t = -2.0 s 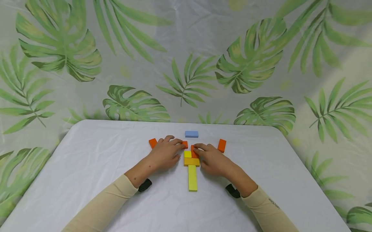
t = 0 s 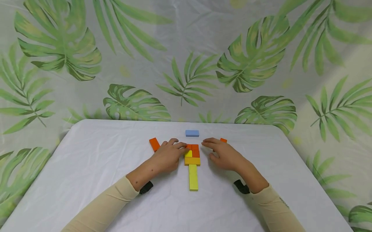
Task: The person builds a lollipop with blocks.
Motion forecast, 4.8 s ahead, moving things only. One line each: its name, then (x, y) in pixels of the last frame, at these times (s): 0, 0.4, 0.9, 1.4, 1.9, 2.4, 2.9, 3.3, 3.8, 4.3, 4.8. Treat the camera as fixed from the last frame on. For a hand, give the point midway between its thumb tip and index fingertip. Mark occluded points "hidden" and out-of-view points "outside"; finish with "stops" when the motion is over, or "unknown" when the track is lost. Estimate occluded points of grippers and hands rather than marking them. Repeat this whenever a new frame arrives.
orange rectangular block: (223, 143) (223, 143) (223, 145) (222, 145) (220, 147) (216, 149) (211, 151) (209, 151) (207, 151) (205, 152) (203, 152)
right hand: (208, 148) (218, 146) (228, 146) (228, 148) (226, 149) (222, 152) (217, 154) (215, 154) (212, 154) (209, 155) (208, 155)

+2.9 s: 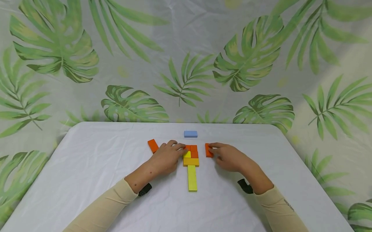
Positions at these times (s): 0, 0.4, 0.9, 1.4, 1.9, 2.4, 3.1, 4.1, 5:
orange rectangular block: (209, 150) (207, 151) (204, 151) stops
left hand: (186, 153) (186, 152) (187, 153) (186, 153) (186, 153) (186, 153) (181, 147) (158, 148) (158, 154)
right hand: (215, 153) (213, 153) (210, 154) (207, 154) (206, 154) unknown

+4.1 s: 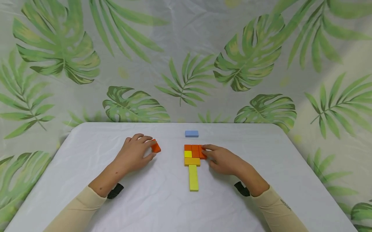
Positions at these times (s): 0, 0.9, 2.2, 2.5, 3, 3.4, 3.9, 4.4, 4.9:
orange rectangular block: (155, 146) (157, 147) (171, 152) (172, 152) (176, 152) (180, 151) stops
left hand: (159, 148) (159, 153) (173, 158) (174, 159) (178, 159) (183, 158) stops

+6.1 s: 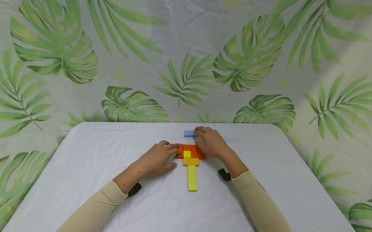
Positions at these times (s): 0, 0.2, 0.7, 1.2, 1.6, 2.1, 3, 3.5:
light blue rectangular block: (191, 133) (191, 133) (191, 133) (191, 134) (190, 135) (191, 137) (190, 141) (189, 142)
right hand: (196, 137) (194, 138) (190, 138) (191, 139) (191, 141) (191, 144) (190, 148) (190, 149)

